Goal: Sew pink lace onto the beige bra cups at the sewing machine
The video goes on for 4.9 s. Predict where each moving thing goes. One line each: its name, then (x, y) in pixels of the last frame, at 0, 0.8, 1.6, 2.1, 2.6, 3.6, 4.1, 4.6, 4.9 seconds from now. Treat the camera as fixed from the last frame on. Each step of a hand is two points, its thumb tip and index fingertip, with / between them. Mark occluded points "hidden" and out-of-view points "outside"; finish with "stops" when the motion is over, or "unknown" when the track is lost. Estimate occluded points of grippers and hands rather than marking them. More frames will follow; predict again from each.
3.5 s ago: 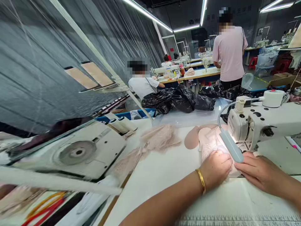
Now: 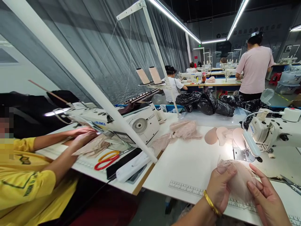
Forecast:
beige bra cup with pink lace: (239, 180) (240, 171) (250, 178) (256, 182) (257, 184) (250, 170) (248, 169) (246, 165) (245, 164)
left hand: (237, 168)/(240, 166) (235, 160)/(237, 162) unknown

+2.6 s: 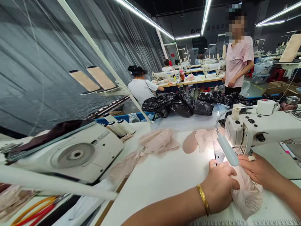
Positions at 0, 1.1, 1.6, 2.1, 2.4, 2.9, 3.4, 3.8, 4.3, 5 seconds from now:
beige bra cup with pink lace: (245, 191) (236, 176) (234, 174) (232, 169) (231, 170) (223, 156) (228, 161) (232, 170) (232, 167) (228, 161)
left hand: (236, 196)/(237, 197) (224, 175)/(223, 179) (221, 172)/(225, 174) (222, 164)/(223, 166) (219, 167)/(226, 168) (226, 171)/(223, 165) (235, 173)/(231, 169) (221, 180)/(226, 180) (219, 167)/(230, 170) (217, 163)/(224, 167)
right hand: (245, 164)/(239, 170) (247, 167)/(236, 172) (250, 167)/(242, 170) (246, 160)/(241, 159) (248, 161)/(242, 158) (236, 170)/(233, 172) (243, 163)/(236, 164) (247, 167)/(245, 175) (240, 166)/(232, 165) (240, 163)/(231, 157)

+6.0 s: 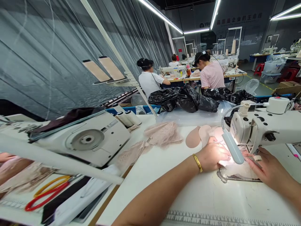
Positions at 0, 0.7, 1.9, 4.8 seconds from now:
beige bra cup with pink lace: (230, 162) (229, 156) (227, 152) (119, 168)
left hand: (220, 161)/(225, 164) (222, 162)/(228, 162) (228, 161)/(225, 162) (155, 156)/(155, 149)
right hand: (249, 160)/(244, 156) (249, 161)/(246, 158) (244, 164)/(240, 165) unknown

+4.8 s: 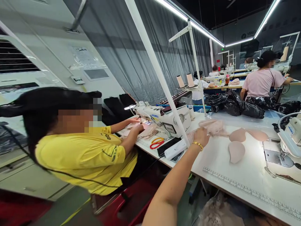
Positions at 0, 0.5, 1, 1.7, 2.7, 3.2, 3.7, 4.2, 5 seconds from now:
beige bra cup with pink lace: (196, 136) hidden hidden hidden (231, 140) stops
pink lace piece: hidden hidden (231, 135) (271, 174) (296, 183) (291, 164) (274, 180) (275, 180) (282, 188)
beige bra cup: (237, 151) (237, 151) (237, 151) (237, 151) (237, 151) (237, 151) (237, 151) (237, 151) (244, 151)
left hand: (210, 137)/(209, 134) (203, 128)/(200, 126) (235, 131)/(231, 139) (281, 182)/(283, 175) (245, 150)/(247, 142) (271, 161)/(280, 169) (261, 179)/(268, 172) (268, 180)/(269, 163) (241, 146)/(240, 149)

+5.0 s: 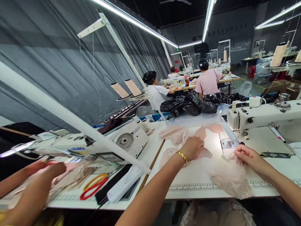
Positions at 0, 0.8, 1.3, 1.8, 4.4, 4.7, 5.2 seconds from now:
pink lace piece: (231, 176) hidden hidden (216, 140) (214, 133) (216, 150) (220, 178)
beige bra cup: (204, 152) hidden hidden (221, 140) (220, 136) (221, 153) (223, 180)
left hand: (202, 147)/(201, 151) (230, 174)/(235, 152) unknown
right hand: (235, 150)/(235, 157) (228, 167)/(232, 165) unknown

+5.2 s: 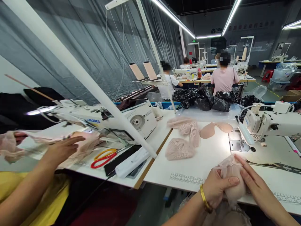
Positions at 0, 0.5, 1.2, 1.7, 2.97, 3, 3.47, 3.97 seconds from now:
pink lace piece: (231, 179) (231, 171) (235, 168) (248, 184) (252, 175) (252, 175) (245, 165) (243, 162)
beige bra cup: (235, 182) (235, 173) (238, 169) (244, 170) (245, 163) (245, 163) (240, 155) (238, 151)
left hand: (241, 179)/(240, 166) (228, 160)/(230, 158) (233, 155)/(233, 154) (233, 184)/(235, 189) (237, 174)/(244, 175) (236, 173)/(244, 175) (229, 158)/(235, 161) (228, 155)/(234, 156)
right hand: (241, 171)/(236, 158) (243, 176)/(244, 159) (244, 178)/(247, 161) (248, 159)/(244, 164) (252, 153)/(244, 155) (252, 153)/(244, 155) (252, 154)/(247, 158) (254, 154)/(249, 157)

